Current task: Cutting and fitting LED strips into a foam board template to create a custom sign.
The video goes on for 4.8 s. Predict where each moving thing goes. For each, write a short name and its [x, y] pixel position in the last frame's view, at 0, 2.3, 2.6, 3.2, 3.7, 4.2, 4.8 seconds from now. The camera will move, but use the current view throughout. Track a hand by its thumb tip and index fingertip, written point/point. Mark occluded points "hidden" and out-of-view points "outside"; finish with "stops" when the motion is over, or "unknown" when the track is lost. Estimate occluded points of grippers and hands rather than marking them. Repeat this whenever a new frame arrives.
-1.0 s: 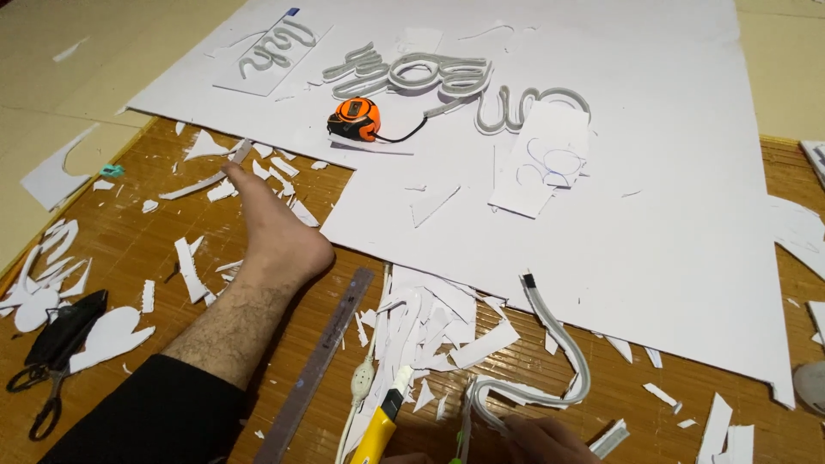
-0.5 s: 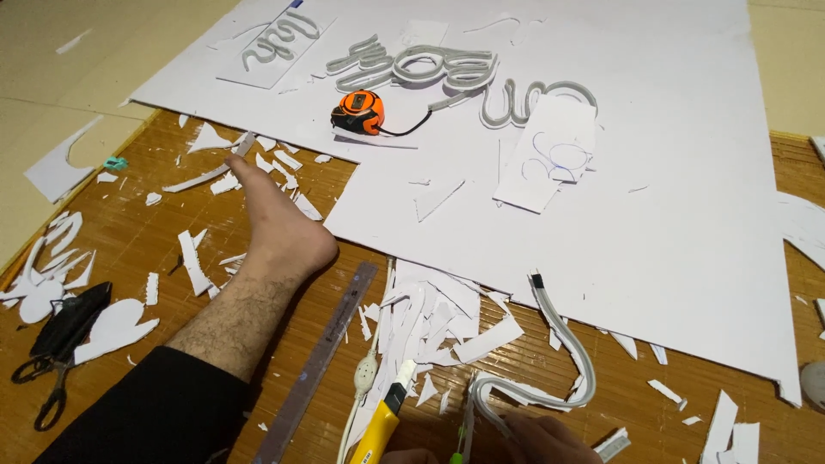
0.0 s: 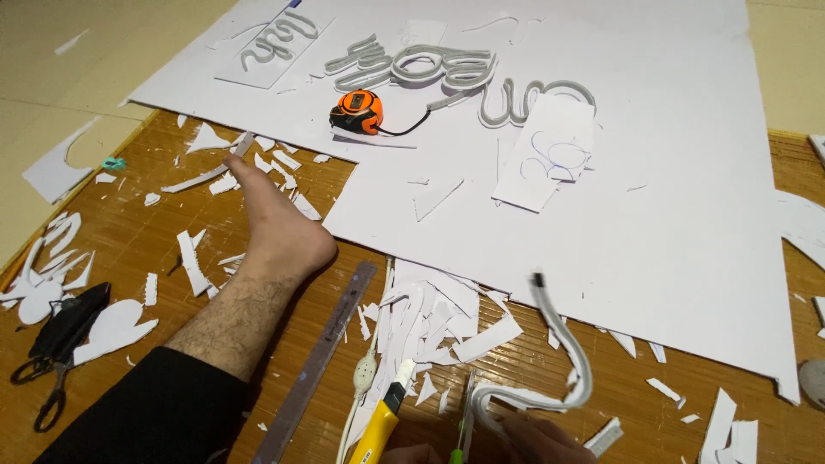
curved grey LED strip on white foam backing: [548, 402] [531, 381] [527, 386] [522, 390] [517, 390] stops
green-handled scissors: [462, 434] [490, 454] [488, 458] [491, 454] [487, 459] [486, 456] [489, 449]
left hand: [287, 208]/[238, 171] [219, 160]/[250, 182] [230, 165]/[244, 178] [226, 163]/[252, 183] stops
right hand: [509, 437]/[500, 421] [557, 415]/[527, 410] [523, 440]/[510, 431] [518, 455]/[512, 437] [519, 452]/[511, 437] [521, 449]/[512, 435] [512, 445]/[516, 448]

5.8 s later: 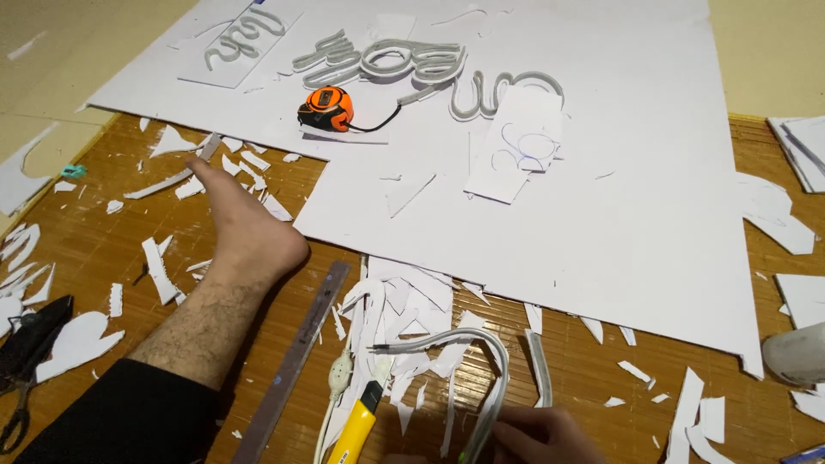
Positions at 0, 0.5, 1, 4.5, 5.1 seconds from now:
curved grey LED strip on white foam backing: [500, 387] [503, 390] [503, 389] [525, 352] [554, 396]
green-handled scissors: [465, 452] [470, 454] [470, 455] [320, 406] [413, 417]
right hand: [495, 432]/[480, 427] [500, 435]/[486, 431] [501, 440]/[481, 426] [541, 414]/[532, 414] [511, 413]/[522, 394]

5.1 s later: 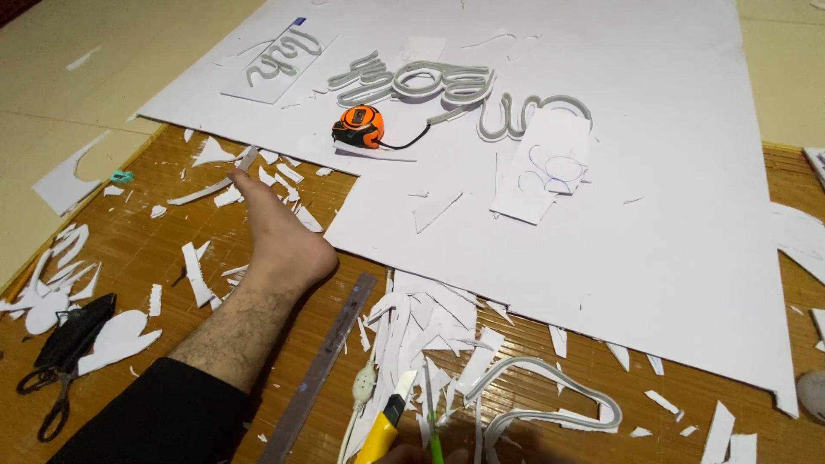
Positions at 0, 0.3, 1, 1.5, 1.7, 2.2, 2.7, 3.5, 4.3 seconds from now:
curved grey LED strip on white foam backing: [574, 415] [568, 414] [570, 390] [556, 382] [566, 367] [524, 387] [524, 403] [533, 374] [542, 376]
green-handled scissors: [432, 428] [426, 429] [406, 424] [365, 415] [377, 419] [439, 428] [358, 421] [407, 437] hidden
left hand: [216, 176]/[256, 204] [205, 179]/[254, 208] [217, 176]/[250, 194] [227, 178]/[254, 196] [229, 180]/[253, 196] [227, 184]/[250, 199] [227, 182]/[252, 197] [220, 179]/[248, 196] [277, 207]/[235, 185]
right hand: [529, 430]/[540, 411] [520, 423]/[527, 419] [481, 447]/[477, 450] [540, 399]/[528, 376] [559, 367]/[560, 359] [534, 406]/[526, 406] [527, 419]/[508, 409] [477, 422]/[501, 430] [505, 432]/[509, 423]

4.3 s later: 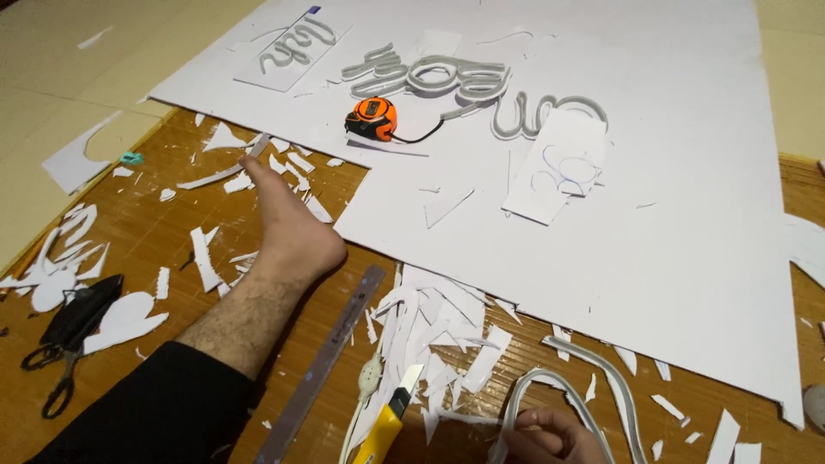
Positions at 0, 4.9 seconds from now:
left hand: [294, 197]/[251, 173] [305, 230]/[258, 163]

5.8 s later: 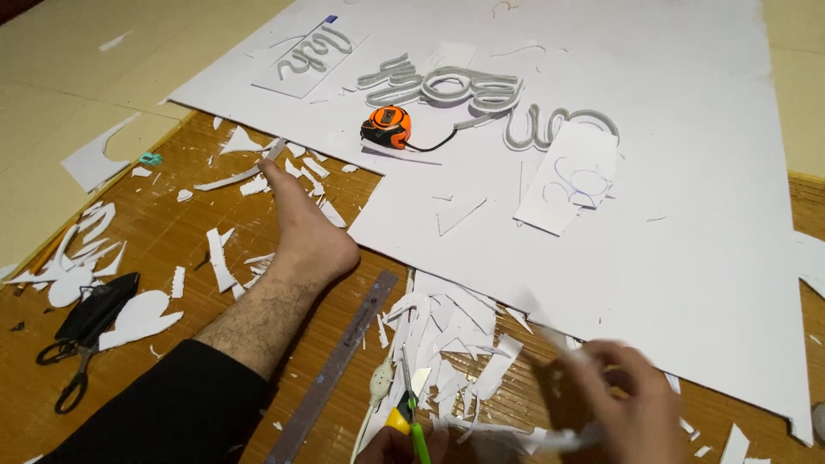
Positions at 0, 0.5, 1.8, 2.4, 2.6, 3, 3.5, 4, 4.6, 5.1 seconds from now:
curved grey LED strip on white foam backing: [580, 387] [504, 413] [445, 422] [434, 423] [439, 421] [440, 422] [484, 417] [519, 440] [507, 415] [512, 403]
green-handled scissors: [414, 420] hidden hidden hidden hidden hidden hidden [452, 429] [463, 434] [505, 435]
left hand: [316, 241]/[274, 164] [277, 178]/[266, 181] [263, 176]/[283, 190] [262, 175]/[287, 193] [259, 174]/[292, 194] [275, 167]/[297, 192] [276, 171]/[284, 187] [272, 167]/[290, 191] stops
right hand: [574, 364]/[576, 367] [575, 420]/[562, 428] [534, 457]/[523, 437] [526, 459]/[514, 437] [523, 458]/[514, 442] [525, 445]/[525, 446] [573, 440]/[568, 431] [610, 413]/[599, 398] [507, 434]/[524, 432] [508, 447]/[514, 451]

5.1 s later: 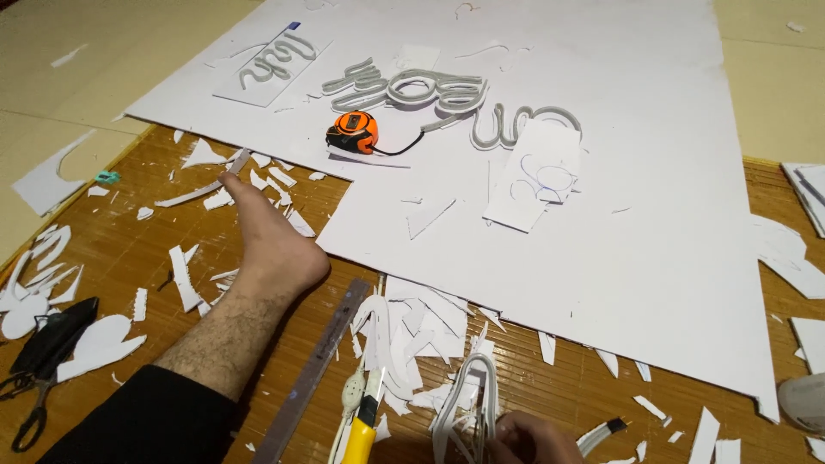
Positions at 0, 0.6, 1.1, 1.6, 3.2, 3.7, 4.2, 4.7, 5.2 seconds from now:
curved grey LED strip on white foam backing: [490, 402] [488, 404] [485, 405] [484, 402] hidden hidden [500, 407] [502, 403] [516, 419]
green-handled scissors: [480, 436] [478, 437] [471, 439] [473, 440] [467, 449] [470, 449] [480, 441] [399, 431] [417, 437]
left hand: [222, 181]/[247, 200] [223, 182]/[249, 199] [232, 188]/[243, 198] [241, 191]/[235, 195] [230, 184]/[243, 194] [206, 181]/[252, 208] [237, 185]/[243, 195] [226, 175]/[255, 198] [226, 183]/[246, 197]
right hand: [487, 447]/[494, 450] [481, 451]/[478, 447] [487, 452]/[473, 447] [485, 449]/[471, 441] unknown

